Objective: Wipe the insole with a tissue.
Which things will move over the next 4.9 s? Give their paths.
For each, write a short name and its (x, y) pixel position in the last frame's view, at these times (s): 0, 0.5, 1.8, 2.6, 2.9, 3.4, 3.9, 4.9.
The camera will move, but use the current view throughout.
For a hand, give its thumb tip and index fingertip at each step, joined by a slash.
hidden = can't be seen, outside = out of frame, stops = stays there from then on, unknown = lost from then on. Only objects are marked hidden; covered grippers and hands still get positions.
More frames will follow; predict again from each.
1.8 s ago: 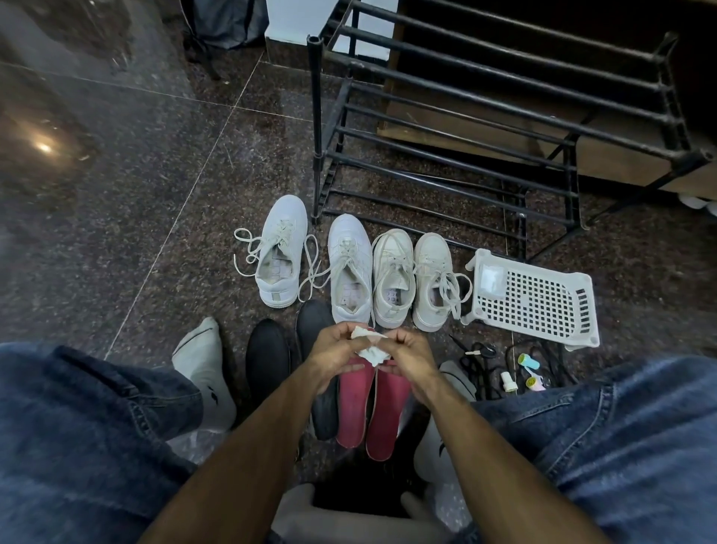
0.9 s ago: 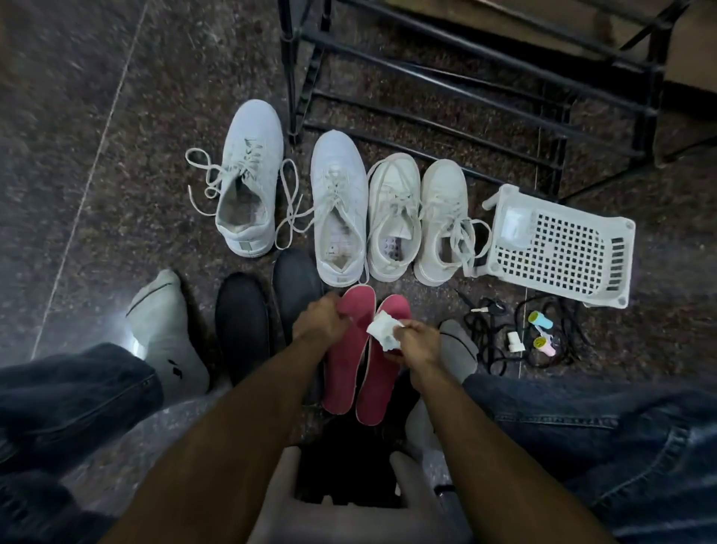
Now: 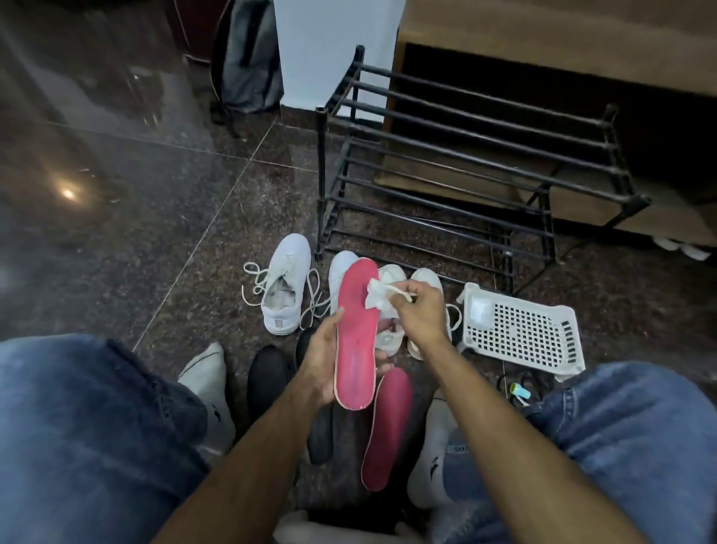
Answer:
white tissue: (383, 296) (344, 320) (344, 343) (345, 341) (360, 302) (352, 317) (351, 320) (358, 326)
pink insole: (356, 334) (351, 308) (357, 300) (353, 302) (362, 303) (359, 303) (362, 284) (352, 287)
left hand: (347, 310)/(387, 326) (334, 295)/(370, 298) (339, 284)/(383, 296) (335, 281)/(382, 293) (341, 287)/(381, 291) (339, 282)/(381, 292) (347, 284)/(382, 292) (338, 282)/(381, 295)
right hand: (391, 296)/(385, 294) (353, 329)/(340, 317) (354, 351)/(342, 346) (346, 355)/(341, 342) (354, 301)/(357, 295) (351, 319)/(348, 307) (354, 324)/(345, 315) (361, 331)/(351, 325)

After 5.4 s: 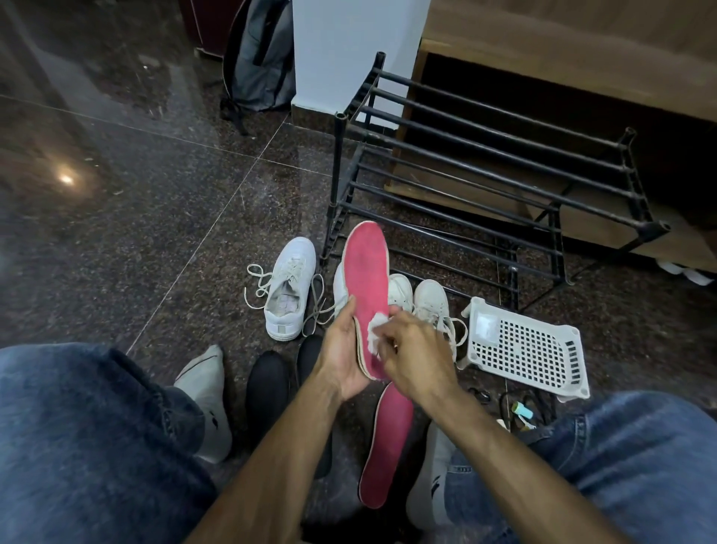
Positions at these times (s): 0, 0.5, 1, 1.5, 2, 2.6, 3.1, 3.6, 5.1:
white tissue: (376, 331) (383, 310) (382, 295) (389, 292) (390, 296) (374, 363) (386, 359) (389, 328) (385, 299)
pink insole: (369, 298) (390, 318) (398, 329) (397, 327) (396, 325) (367, 309) (365, 305) (381, 313) (381, 356)
left hand: (359, 300)/(399, 312) (379, 304)/(418, 315) (379, 310)/(426, 325) (380, 307)/(427, 331) (380, 305)/(425, 324) (350, 297)/(400, 321) (349, 293)/(398, 311) (359, 304)/(411, 316) (374, 302)/(407, 313)
right hand: (380, 336)/(368, 328) (389, 314)/(380, 304) (387, 303)/(378, 295) (396, 297)/(389, 290) (395, 300)/(390, 294) (380, 368)/(373, 371) (391, 364)/(382, 359) (394, 326)/(390, 319) (387, 303)/(380, 294)

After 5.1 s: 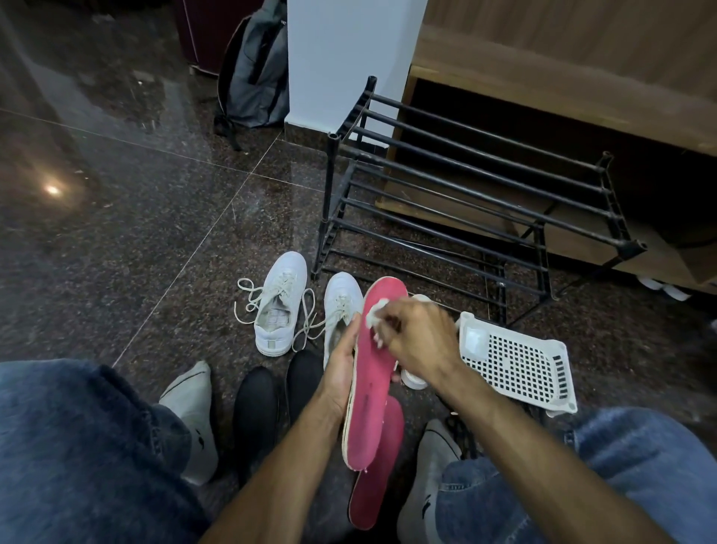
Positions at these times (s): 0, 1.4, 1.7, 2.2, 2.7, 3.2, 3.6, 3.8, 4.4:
white tissue: (376, 315) (393, 285) (372, 319) (376, 327) (378, 314) (386, 316) (363, 382) (363, 357) (360, 341)
pink insole: (372, 372) (377, 384) (372, 386) (374, 384) (374, 386) (371, 375) (350, 355) (350, 342) (357, 326)
left hand: (365, 318)/(397, 329) (371, 315)/(408, 336) (368, 318)/(405, 331) (369, 317)/(407, 335) (371, 316)/(411, 334) (362, 313)/(400, 331) (330, 303)/(381, 318) (327, 298)/(376, 308) (349, 312)/(390, 327)
right hand: (378, 319)/(372, 310) (398, 285)/(395, 279) (379, 318)/(372, 312) (380, 329)/(377, 329) (386, 313)/(383, 310) (390, 315)/(386, 312) (365, 390)/(357, 381) (364, 362)/(360, 357) (363, 344)/(355, 340)

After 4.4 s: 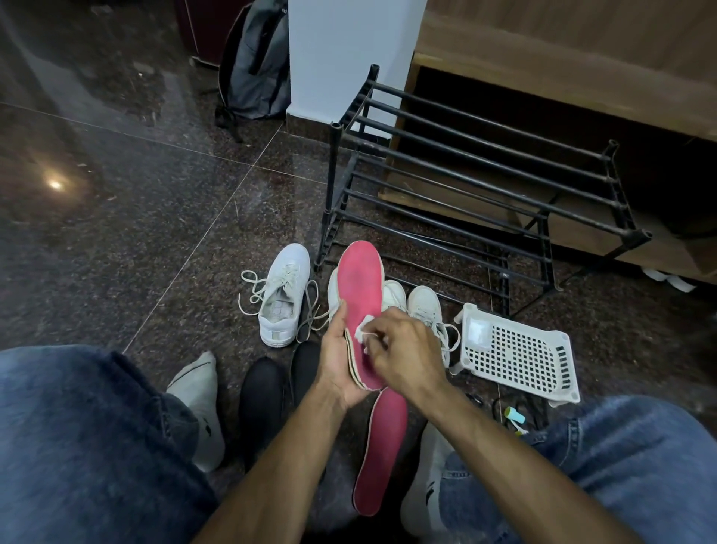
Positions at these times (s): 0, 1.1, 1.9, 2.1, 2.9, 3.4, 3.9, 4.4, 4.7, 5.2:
white tissue: (364, 330) (399, 419) (389, 438) (393, 423) (399, 297) (348, 336) (358, 316) (371, 312) (367, 303) (362, 311)
pink insole: (361, 313) (337, 405) (344, 437) (345, 434) (355, 436) stops
pink insole: (380, 451) (380, 451) (391, 372) (404, 352) (429, 284) (386, 275) (384, 273) (415, 284) (400, 275) (387, 274)
left hand: (352, 301)/(394, 315) (336, 420)/(341, 408) (341, 449)/(347, 439) (337, 436)/(342, 430) (366, 275)/(406, 300) (338, 268)/(380, 291) (342, 270)/(383, 288) (359, 278)/(399, 292) (350, 269)/(392, 283) (340, 261)/(383, 284)
right hand: (367, 333)/(359, 328) (400, 420)/(404, 422) (390, 437)/(388, 441) (400, 415)/(400, 417) (403, 290)/(398, 285) (345, 335)/(340, 331) (358, 319)/(350, 317) (373, 307)/(366, 308) (368, 303)/(364, 305) (364, 313)/(358, 320)

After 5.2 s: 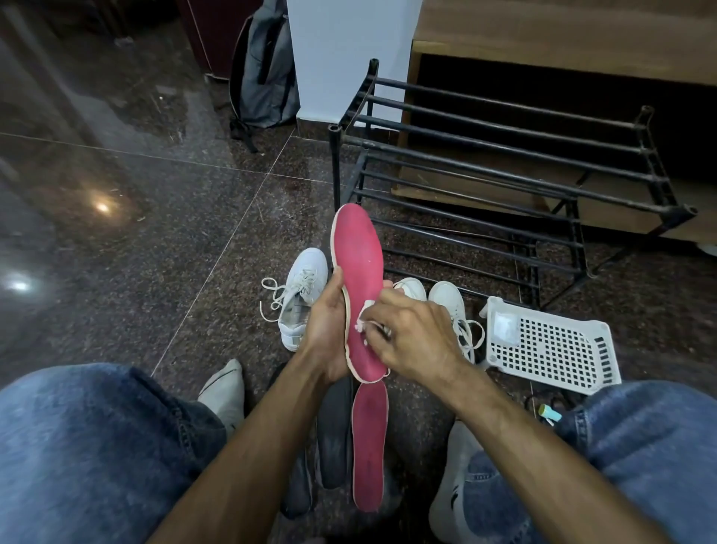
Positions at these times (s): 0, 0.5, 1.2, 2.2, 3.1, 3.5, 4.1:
white tissue: (365, 319) (375, 336) (349, 338) (351, 349) (386, 289) (405, 277) (390, 291)
pink insole: (361, 290) (335, 272) (345, 282) (337, 282) (378, 287) (394, 299) (388, 307)
left hand: (342, 268)/(389, 288) (315, 248)/(363, 258) (329, 256)/(379, 271) (315, 252)/(361, 252) (359, 278)/(407, 280) (378, 280)/(423, 293) (370, 286)/(416, 293)
right hand: (366, 321)/(364, 327) (379, 332)/(375, 334) (351, 332)/(345, 325) (350, 344)/(341, 338) (391, 290)/(381, 282) (405, 279)/(403, 270) (391, 292)/(386, 287)

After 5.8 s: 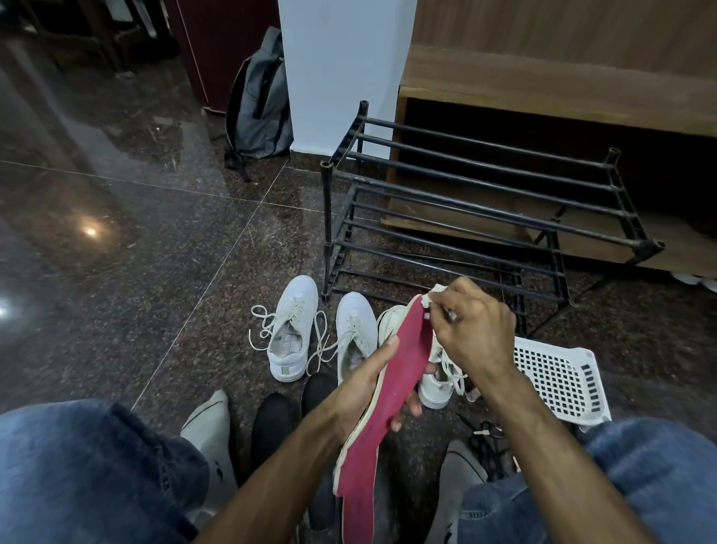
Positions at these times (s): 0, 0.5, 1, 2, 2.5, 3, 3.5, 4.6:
white tissue: (432, 296) (420, 302) (389, 316) (358, 388) (348, 420) (355, 372) (362, 371) (371, 443)
pink insole: (390, 393) (386, 391) (377, 391) (348, 358) (337, 353) (355, 330) (357, 339) (348, 343)
left hand: (403, 349)/(414, 371) (426, 339)/(429, 363) (388, 329)/(424, 356) (320, 306)/(375, 317) (308, 302)/(356, 304) (348, 323)/(383, 341) (354, 332)/(389, 347) (344, 340)/(377, 355)
right hand: (431, 302)/(430, 299) (420, 307)/(421, 309) (394, 322)/(391, 325) (360, 378)/(356, 384) (342, 408)/(338, 407) (354, 368)/(350, 362) (366, 366)/(359, 364) (362, 433)/(357, 430)

